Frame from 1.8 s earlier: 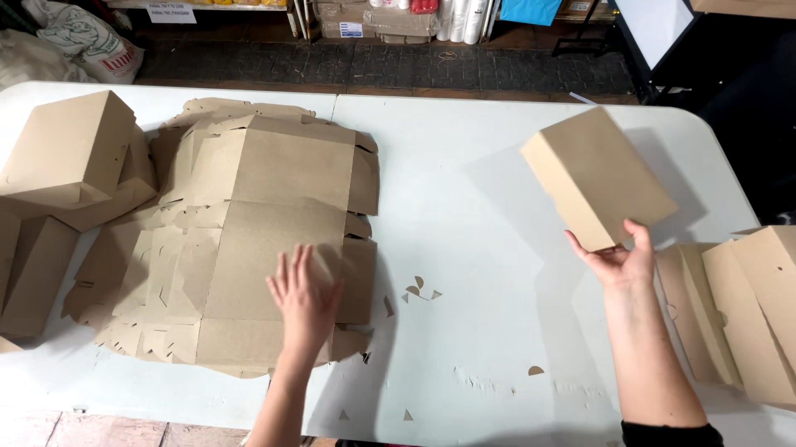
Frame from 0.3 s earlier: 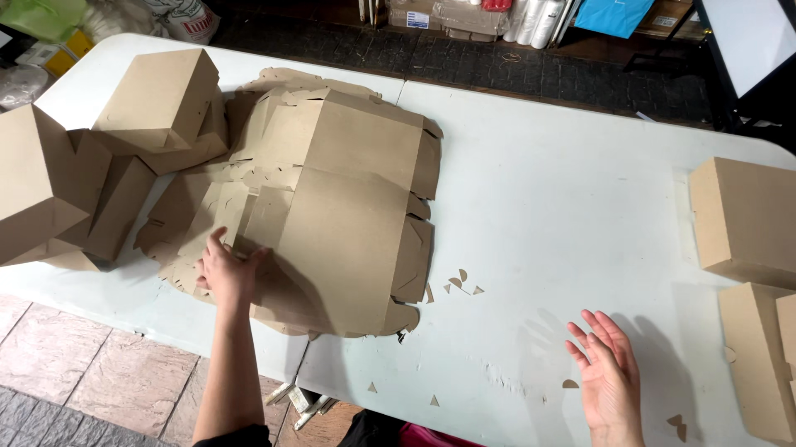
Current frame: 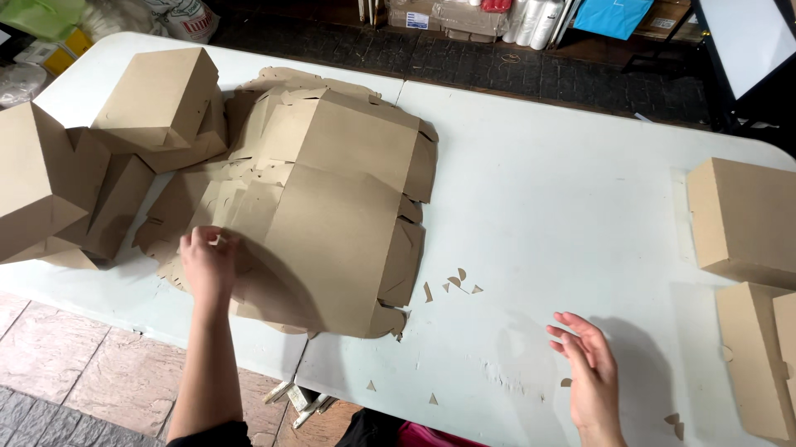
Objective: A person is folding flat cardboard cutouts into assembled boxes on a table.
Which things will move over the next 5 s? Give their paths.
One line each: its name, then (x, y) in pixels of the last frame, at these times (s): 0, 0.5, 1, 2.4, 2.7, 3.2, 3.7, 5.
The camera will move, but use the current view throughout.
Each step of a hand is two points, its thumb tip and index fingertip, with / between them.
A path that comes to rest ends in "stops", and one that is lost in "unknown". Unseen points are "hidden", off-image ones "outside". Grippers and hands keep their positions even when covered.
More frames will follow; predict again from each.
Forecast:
die-cut cardboard box blank: (338, 205) (341, 197) (341, 197) (312, 129) (241, 38) (393, 203) (356, 243) (541, 252)
die-cut cardboard box blank: hidden hidden hidden (326, 242) (326, 242) (326, 242) (326, 242) (301, 237)
left hand: (240, 239)/(225, 235) (418, 288)/(406, 237) (407, 276)/(422, 249) (235, 160)/(243, 150) (67, 46)/(79, 45) (303, 236)/(320, 235) (323, 352)/(331, 339) (219, 342)/(228, 331)
right hand: (566, 337)/(564, 318) (477, 344)/(465, 326) (495, 346)/(484, 329) (434, 306)/(411, 287) (467, 317)/(448, 296) (531, 278)/(505, 259) (463, 292)/(480, 288) (614, 353)/(642, 349)

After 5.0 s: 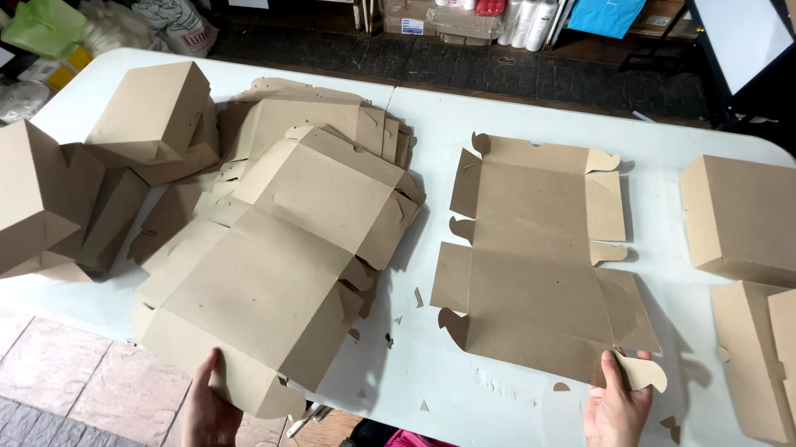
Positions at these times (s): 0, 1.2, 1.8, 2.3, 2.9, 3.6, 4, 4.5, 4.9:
die-cut cardboard box blank: (532, 255) (528, 253) (530, 252) (521, 252) (524, 248) (529, 250) (542, 249) (429, 245) (425, 247)
die-cut cardboard box blank: (286, 246) (288, 194) stops
left hand: (211, 352)/(221, 340) (244, 302)/(210, 312) (448, 287)/(419, 240) (475, 285)/(470, 262) (462, 326)/(440, 280) (440, 289)/(487, 279) (498, 276)/(506, 295) (451, 316)/(471, 321) (497, 314)/(486, 314)
right hand: (609, 355)/(638, 351) (611, 358)/(633, 354) (618, 336)/(635, 320) (558, 316)/(568, 306) (610, 340)/(644, 312) (493, 382)/(517, 343) (504, 359)/(511, 326) (555, 361)/(543, 343) (567, 354)/(554, 343)

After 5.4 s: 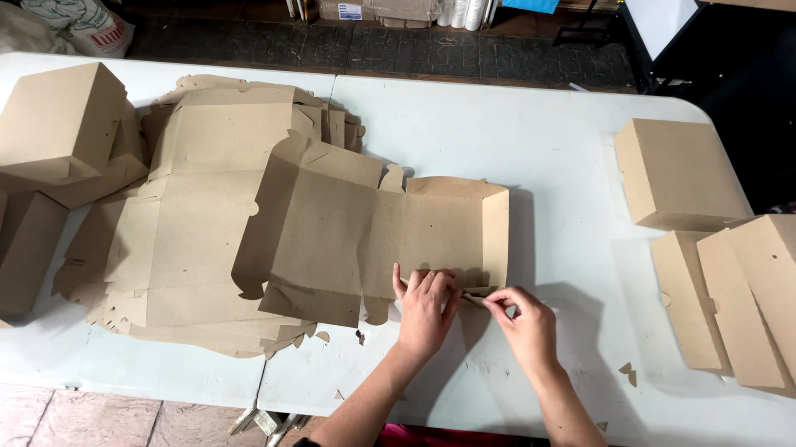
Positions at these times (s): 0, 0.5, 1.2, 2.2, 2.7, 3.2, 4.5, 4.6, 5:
die-cut cardboard box blank: (377, 240) (379, 241) (391, 237) (414, 233) (430, 219) (468, 215) (513, 240) stops
left hand: (456, 290)/(450, 293) (454, 305)/(445, 290) (422, 297)/(417, 293) (348, 312)/(383, 298) (434, 331)/(460, 294) (452, 321)/(473, 318) (414, 320)/(408, 327) (413, 320)/(404, 327) (425, 311)/(418, 316)
right hand: (489, 300)/(491, 303) (492, 301)/(490, 291) (448, 291)/(442, 286) (454, 297)/(450, 293) (467, 315)/(466, 315) (603, 287)/(546, 259) (456, 329)/(460, 329) (458, 324)/(461, 327) (449, 313)/(450, 313)

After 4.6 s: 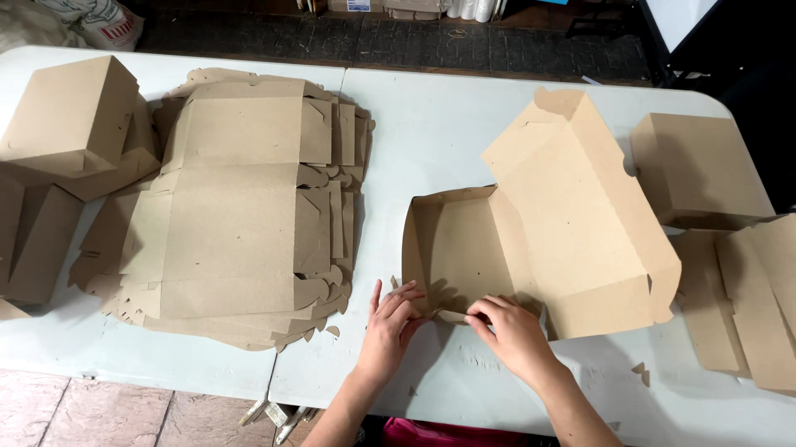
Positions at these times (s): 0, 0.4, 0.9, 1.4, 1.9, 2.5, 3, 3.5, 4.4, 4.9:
die-cut cardboard box blank: (525, 236) (525, 239) (527, 236) (531, 237) (538, 243) (510, 220) (528, 228) (532, 235) (515, 224) (431, 224)
left hand: (424, 316)/(416, 323) (437, 307)/(430, 312) (443, 307)/(434, 310) (444, 310)/(433, 310) (484, 302)/(478, 307) (480, 299)/(476, 306) (476, 287)/(474, 293) (476, 295)/(476, 294) (466, 292)/(465, 292) (400, 290)/(418, 285)
right hand: (469, 320)/(472, 323) (460, 309)/(461, 310) (461, 305)/(466, 298) (462, 304)/(469, 295) (516, 362)/(510, 346) (511, 305)/(516, 296) (567, 329)/(626, 309) (567, 305)/(550, 287) (497, 294)/(503, 296) (521, 335)/(508, 301)

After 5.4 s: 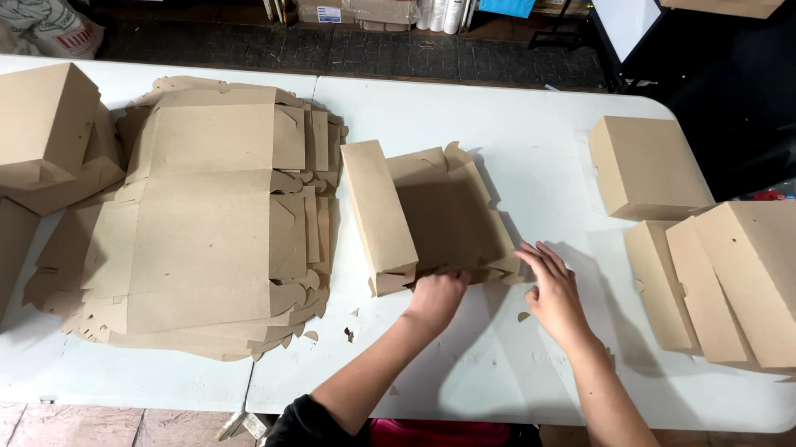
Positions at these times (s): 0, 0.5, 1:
left hand: (451, 296)/(460, 280) (450, 300)/(446, 297) (450, 289)/(442, 301)
right hand: (536, 291)/(515, 261) (493, 298)/(494, 296) (484, 302)/(478, 307)

